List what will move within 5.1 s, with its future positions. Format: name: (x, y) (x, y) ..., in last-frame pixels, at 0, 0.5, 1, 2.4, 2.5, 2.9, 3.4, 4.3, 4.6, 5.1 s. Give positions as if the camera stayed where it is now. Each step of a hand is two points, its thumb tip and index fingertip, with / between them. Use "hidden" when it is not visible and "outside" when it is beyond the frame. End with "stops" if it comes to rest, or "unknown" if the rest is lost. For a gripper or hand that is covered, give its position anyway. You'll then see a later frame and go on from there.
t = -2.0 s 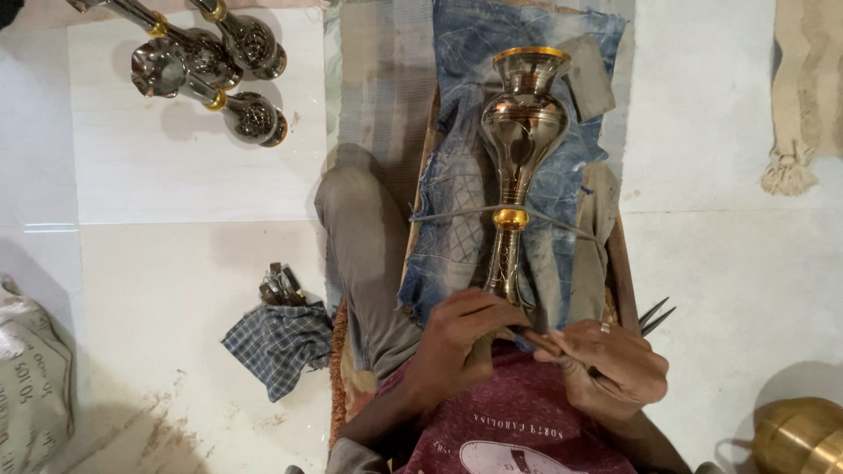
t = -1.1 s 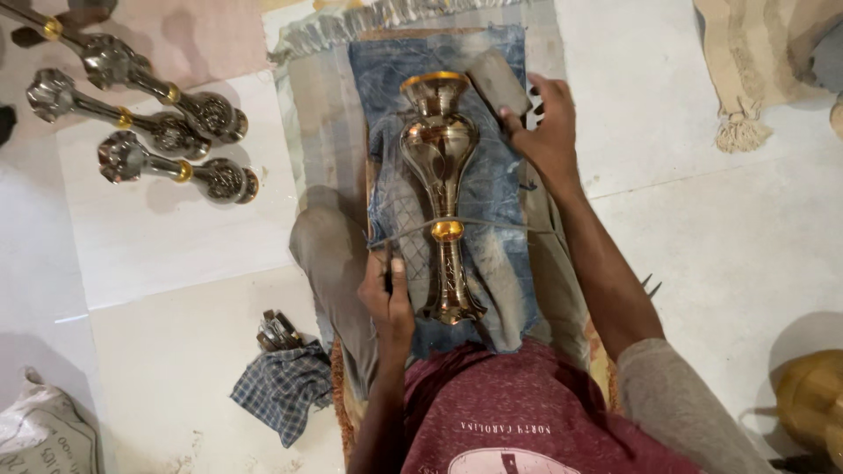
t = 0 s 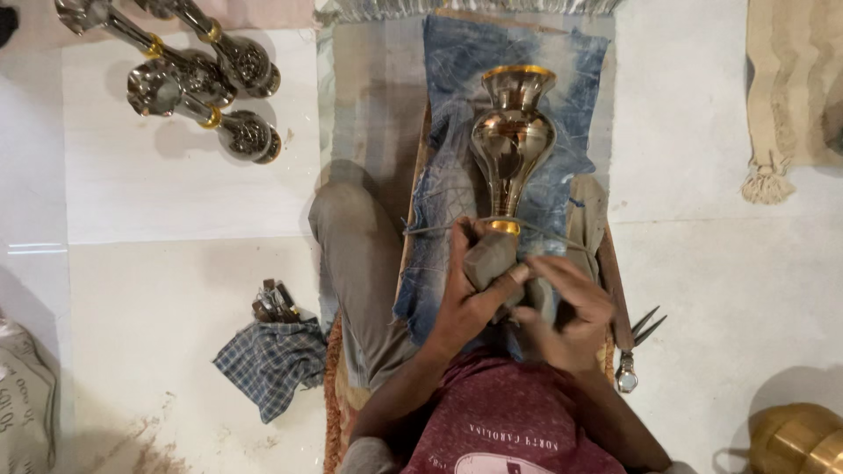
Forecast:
gray rectangular sharpening stone: (491, 261) (527, 279) (493, 258) (497, 276) (496, 274) (495, 276) (495, 284) stops
thin metal engraving chisel: (486, 237) (562, 236) (569, 318) (551, 313) (554, 319) (546, 312) (546, 325) (545, 316) (547, 314) (547, 301)
left hand: (522, 274)/(493, 228) (544, 300)/(527, 241) (448, 219)/(512, 233) (475, 255)/(511, 257) (475, 257)/(511, 254) (476, 255)/(509, 254) (475, 257)/(511, 255) (481, 258)/(513, 256) stops
right hand: (511, 305)/(531, 258) (555, 213)/(551, 222) (562, 341)/(579, 294) (535, 317)/(520, 297) (538, 315)/(523, 296) (545, 330)/(517, 294) (544, 327)/(517, 292) (549, 316)/(520, 288) (536, 315)/(516, 293) (545, 313)/(527, 290)

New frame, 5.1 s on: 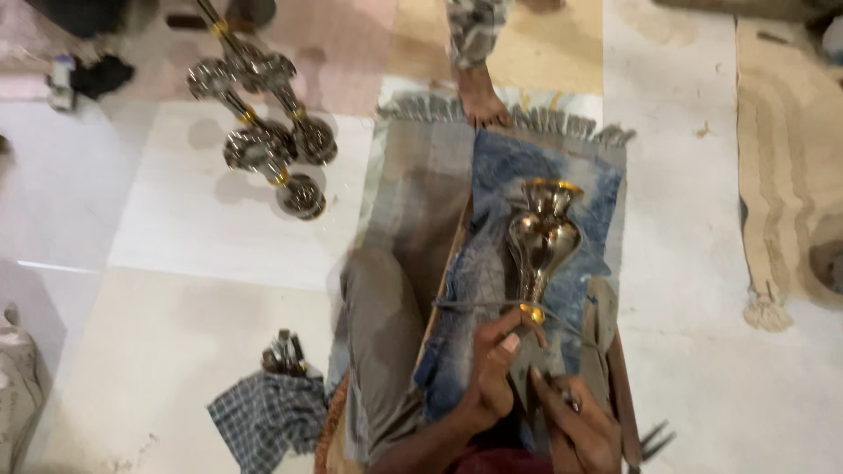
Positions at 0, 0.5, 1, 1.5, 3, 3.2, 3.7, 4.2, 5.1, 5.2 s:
thin metal engraving chisel: (560, 392) (562, 388) (556, 395) (552, 395) (551, 401) (551, 411) (544, 395) (549, 394) (550, 385) (549, 387)
left hand: (513, 338)/(535, 342) (512, 339)/(534, 339) (505, 333)/(534, 330) (501, 336)/(530, 334) (496, 335)/(531, 339) (498, 337)/(528, 340) (496, 337)/(525, 342) (495, 337)/(527, 336) (496, 328)/(531, 324) (496, 330)/(532, 322)
right hand: (556, 405)/(541, 378) (560, 399)/(541, 373) (539, 397)/(518, 375) (539, 407)/(525, 379) (551, 428)/(521, 382) (554, 431)/(527, 381) (548, 427)/(518, 381) (562, 432)/(525, 379) (560, 424)/(528, 376) (559, 414)/(529, 374)

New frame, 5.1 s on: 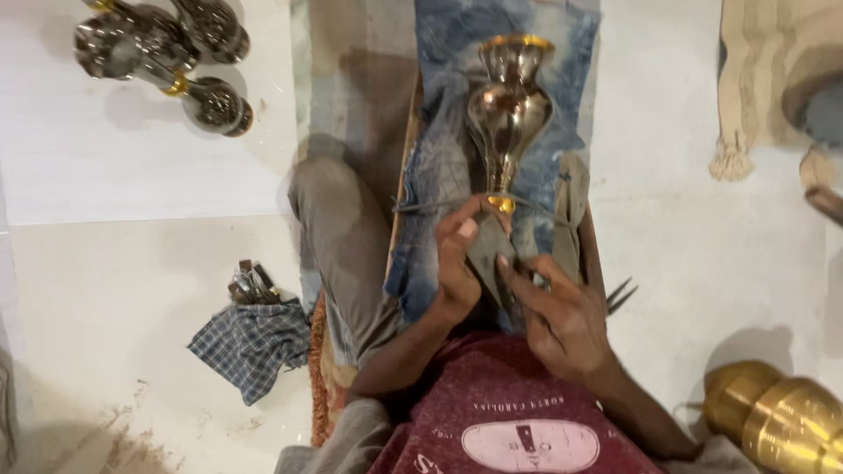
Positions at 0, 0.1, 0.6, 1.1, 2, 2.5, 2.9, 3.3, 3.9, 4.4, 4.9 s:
thin metal engraving chisel: (526, 273) (525, 275) (530, 281) (522, 284) (510, 264) (558, 289) (576, 331) (572, 322) (558, 316) (533, 301) (531, 301)
left hand: (465, 226)/(502, 216) (465, 229)/(503, 213) (471, 230)/(502, 227) (464, 231)/(498, 229) (457, 228)/(491, 228) (448, 236)/(486, 232) (444, 237)/(484, 229) (452, 235)/(487, 233) (462, 235)/(494, 234) (467, 239)/(498, 235) (460, 229)/(498, 233)
right hand: (537, 307)/(503, 268) (535, 299)/(504, 267) (543, 309)/(504, 267) (534, 311)/(498, 269) (514, 295)/(482, 252) (542, 283)/(538, 258) (561, 328)/(551, 305) (586, 328)/(575, 308) (538, 295)/(539, 281) (532, 318)/(513, 270) (537, 319)/(513, 272)

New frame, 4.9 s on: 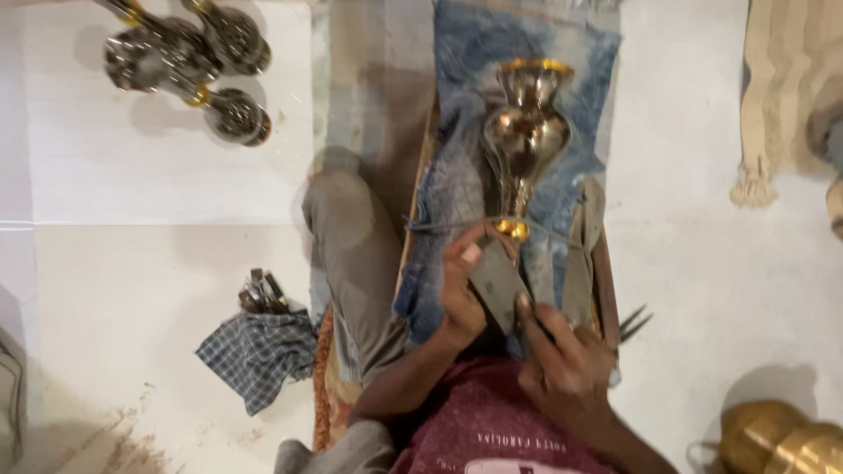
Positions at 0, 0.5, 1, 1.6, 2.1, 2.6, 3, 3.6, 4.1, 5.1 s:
thin metal engraving chisel: (541, 327) (539, 305) (543, 319) (539, 317) (533, 301) (544, 304) (535, 297) (536, 298) (535, 311) (541, 312)
right hand: (546, 346)/(523, 297) (548, 331)/(523, 293) (552, 327)/(519, 299) (549, 323)/(514, 297) (547, 323)/(520, 297) (556, 320)/(525, 292) (556, 325)/(526, 297) (552, 320)/(523, 294) (553, 321)/(515, 296) (550, 315)/(519, 295)

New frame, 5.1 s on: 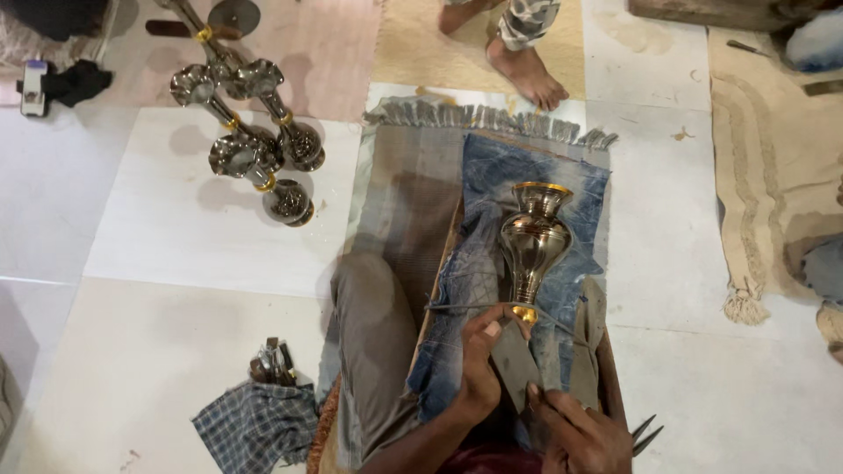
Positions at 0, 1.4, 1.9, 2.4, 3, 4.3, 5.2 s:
gray rectangular sharpening stone: (515, 363) (506, 355) (508, 359) (512, 365) (502, 354) stops
thin metal engraving chisel: (549, 402) (527, 366) (536, 385) (545, 402) (522, 363) stops
right hand: (558, 406)/(528, 382) (541, 399)/(518, 368) (550, 409)/(523, 375) (560, 408)/(529, 377) (535, 396)/(517, 365) (535, 392)/(514, 361) (530, 393)/(510, 359)

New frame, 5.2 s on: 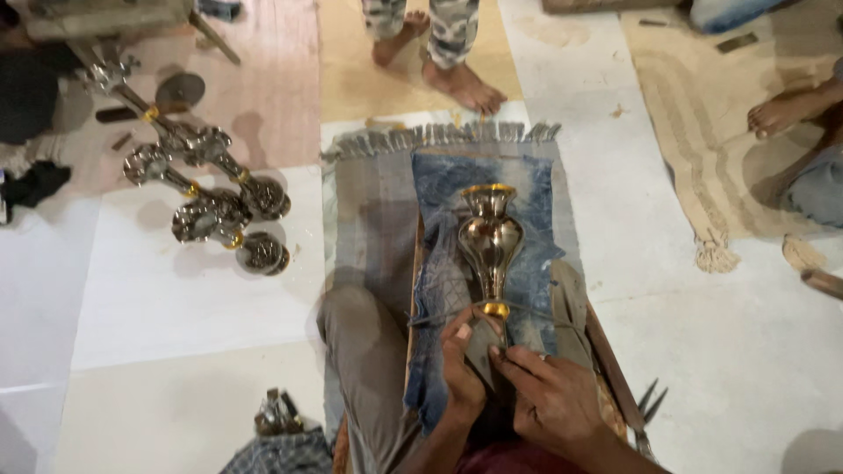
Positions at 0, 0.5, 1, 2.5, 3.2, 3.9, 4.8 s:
gray rectangular sharpening stone: (483, 352) (486, 359) (491, 361) (487, 368) (481, 369) (482, 371) (487, 361)
thin metal engraving chisel: (508, 359) (520, 376) (533, 386) (531, 364) (590, 410) (580, 396) (521, 375)
left hand: (462, 328)/(492, 330) (462, 330)/(490, 330) (461, 329)/(494, 332) (455, 341)/(486, 338) (446, 339)/(478, 338) (448, 340)/(479, 337) (457, 333)/(490, 333)
right hand: (524, 385)/(498, 357) (534, 399)/(506, 369) (548, 404)/(516, 372) (539, 395)/(514, 353) (601, 414)/(590, 395) (594, 398)/(586, 380) (544, 411)/(506, 369)

